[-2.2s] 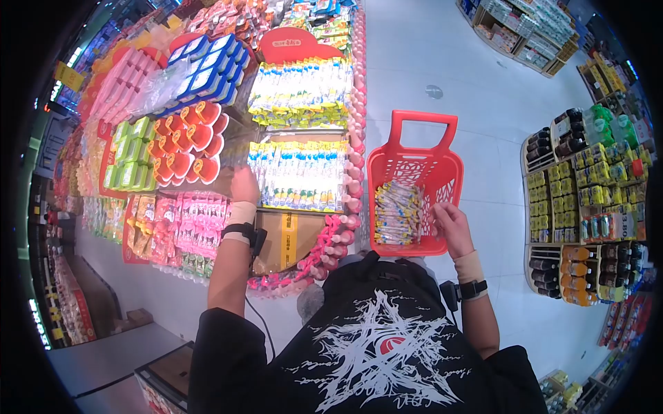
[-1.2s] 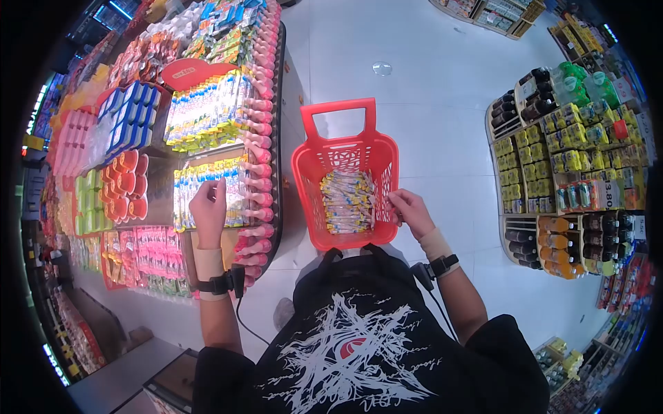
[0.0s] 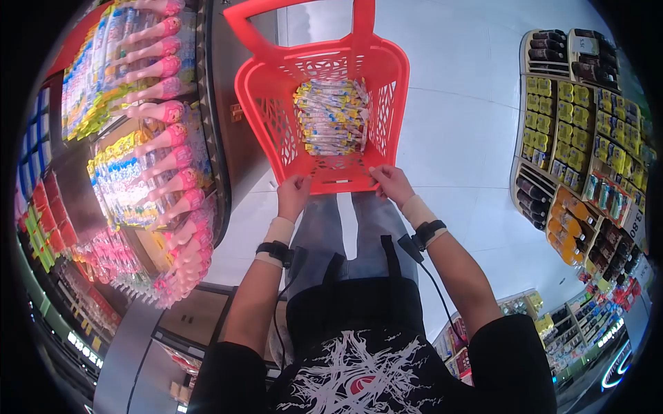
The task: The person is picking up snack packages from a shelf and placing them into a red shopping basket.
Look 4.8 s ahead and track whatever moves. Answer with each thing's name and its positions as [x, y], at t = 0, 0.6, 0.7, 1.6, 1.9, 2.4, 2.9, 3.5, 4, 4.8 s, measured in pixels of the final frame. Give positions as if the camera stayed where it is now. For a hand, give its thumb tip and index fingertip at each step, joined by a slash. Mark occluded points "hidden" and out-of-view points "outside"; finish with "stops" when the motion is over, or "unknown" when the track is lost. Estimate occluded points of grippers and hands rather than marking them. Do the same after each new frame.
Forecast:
yellow and white candy stick packet: hidden hidden hidden hidden [347, 131] [341, 139] [336, 145] [341, 163] [359, 180] [368, 292]
left hand: [308, 176]/[304, 182] [321, 155]/[318, 160] [325, 148]/[322, 154] [348, 124]/[345, 129] [348, 130]/[347, 135] [339, 142]/[334, 153] [334, 146]/[332, 153] [342, 146]/[341, 154] [359, 154]/[356, 164] [366, 233]/[353, 228]
right hand: [370, 167]/[371, 178] [356, 139]/[354, 143] [354, 136]/[352, 140] [353, 127]/[354, 129] [353, 128]/[353, 130] [343, 142]/[349, 141] [335, 149]/[341, 147] [341, 175]/[342, 169] [359, 190]/[354, 188] [375, 264]/[362, 255]

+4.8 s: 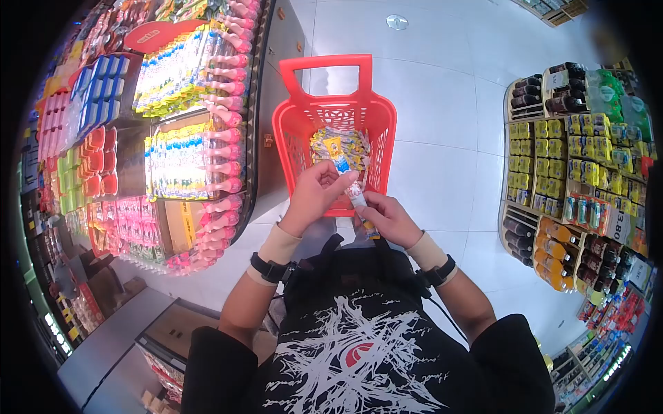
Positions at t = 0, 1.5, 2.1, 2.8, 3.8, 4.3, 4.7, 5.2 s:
yellow and white candy stick packet: [351, 186] [223, 200] [154, 172] [148, 161] [150, 168] [150, 168] [150, 168] hidden
left hand: [353, 177]/[347, 180] [218, 212]/[231, 202] [156, 171]/[153, 169] [154, 164]/[150, 168] [190, 167]/[191, 163] [278, 177]/[276, 176] [299, 185]/[298, 187] [320, 193]/[319, 194]
right hand: [360, 210]/[352, 209] [249, 230]/[246, 224] [262, 220]/[259, 217] [283, 208]/[280, 208] [355, 175]/[348, 179] [364, 172]/[360, 178] [366, 181]/[363, 186] [354, 180]/[353, 185]

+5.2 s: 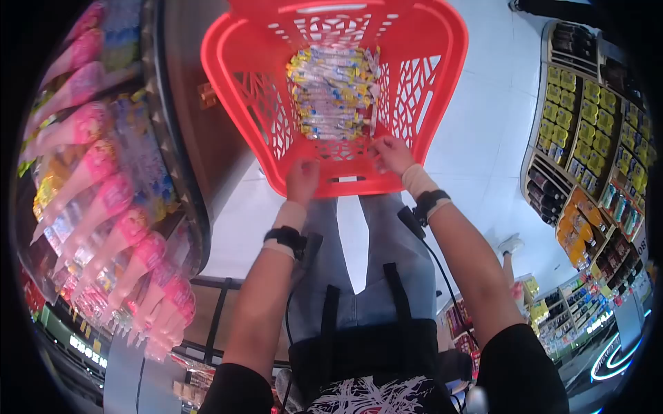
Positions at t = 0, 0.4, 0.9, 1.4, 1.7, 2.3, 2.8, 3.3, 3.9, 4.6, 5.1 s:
yellow and white candy stick packet: [374, 114] [374, 114] [372, 115] [369, 123] [363, 127] [341, 148] [324, 206] [282, 320] outside hidden [50, 264]
left hand: [315, 161]/[313, 161] [327, 139]/[330, 142] [359, 121]/[364, 131] [357, 122]/[365, 131] [352, 132]/[355, 136] [328, 123]/[338, 126] [298, 154]/[313, 156] [231, 314]/[264, 284] unknown
right hand: [373, 141]/[369, 147] [367, 125]/[363, 130] [364, 127]/[374, 124] [367, 130]/[365, 135] [363, 134]/[359, 139] [348, 162]/[343, 166] [345, 234]/[334, 234] [293, 348]/[282, 318] outside unknown

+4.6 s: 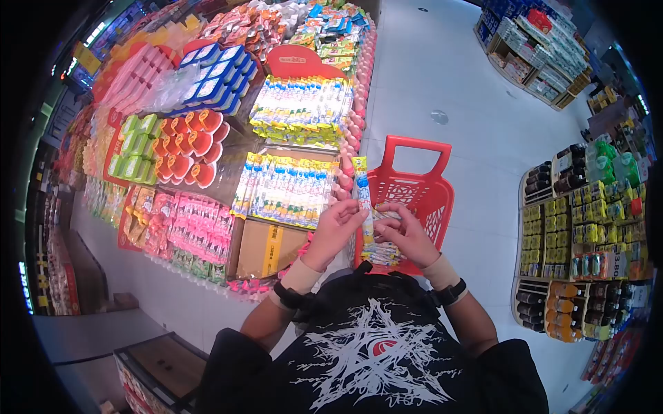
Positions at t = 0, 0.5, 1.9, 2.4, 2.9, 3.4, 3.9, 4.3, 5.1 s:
yellow and white candy stick packet: [365, 202] [256, 181] [247, 183] [247, 183] [247, 183] [247, 183] hidden hidden hidden
left hand: [363, 213]/[364, 206] [266, 191]/[259, 185] [252, 211]/[240, 219] [251, 207]/[240, 219] [325, 202]/[314, 218] [391, 235]/[381, 246] [390, 246]/[381, 253] [385, 246]/[379, 253] [379, 242]/[377, 248]
right hand: [382, 226]/[380, 212] [416, 221]/[409, 220] [413, 223]/[405, 224] [434, 230]/[426, 230] [467, 235]/[461, 236] [472, 244]/[466, 247] [458, 249]/[453, 252] [435, 245]/[431, 248] [402, 239]/[401, 240]

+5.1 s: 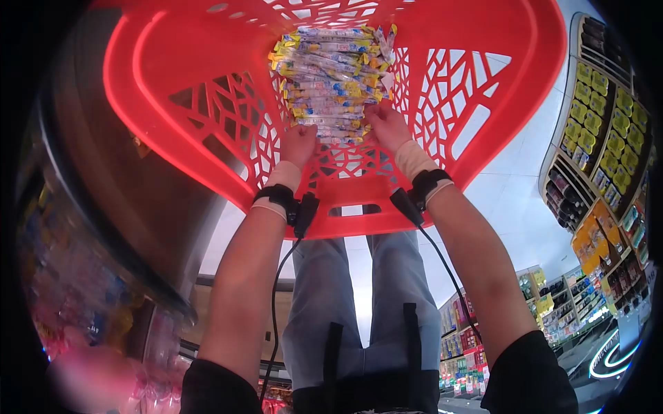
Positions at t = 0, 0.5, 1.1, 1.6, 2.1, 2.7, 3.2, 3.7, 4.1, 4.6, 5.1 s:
yellow and white candy stick packet: hidden [328, 86] [327, 96] [351, 108] [369, 150] [419, 251] [472, 389] outside hidden hidden hidden
left hand: [314, 125]/[314, 137] [309, 93]/[315, 100] [310, 90]/[319, 94] [316, 113]/[320, 112] [360, 166]/[366, 164] [403, 266]/[412, 247] [448, 396]/[460, 366] outside outside unknown
right hand: [367, 114]/[366, 112] [350, 91]/[357, 87] [343, 97]/[343, 103] [378, 99]/[373, 105] [380, 111]/[373, 125] [443, 209]/[420, 221] [517, 376]/[491, 366] unknown

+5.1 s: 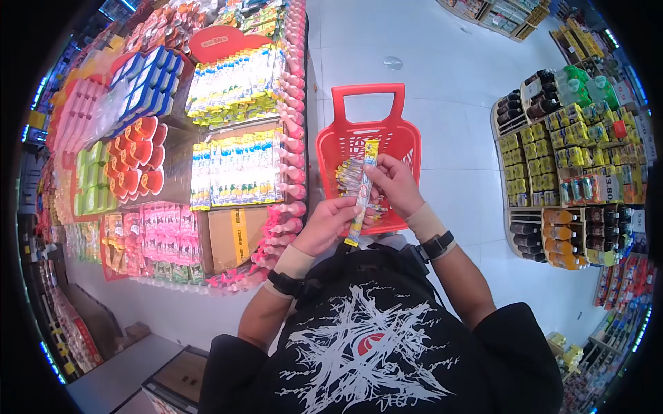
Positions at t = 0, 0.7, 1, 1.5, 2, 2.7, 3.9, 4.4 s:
yellow and white candy stick packet: [364, 193] [324, 191] [243, 180] [202, 169] [199, 157] hidden hidden hidden
left hand: [356, 208]/[368, 203] [322, 207]/[330, 206] [241, 182]/[236, 181] [212, 174]/[205, 179] [216, 173]/[199, 161] [234, 153]/[218, 137] [363, 201]/[360, 201] [353, 205]/[350, 206]
right hand: [368, 168]/[365, 171] [337, 176]/[341, 178] [359, 173]/[357, 175] [368, 177]/[364, 181] [376, 176]/[371, 181] [427, 171]/[422, 176] [421, 189]/[419, 195] [387, 190]/[388, 192]

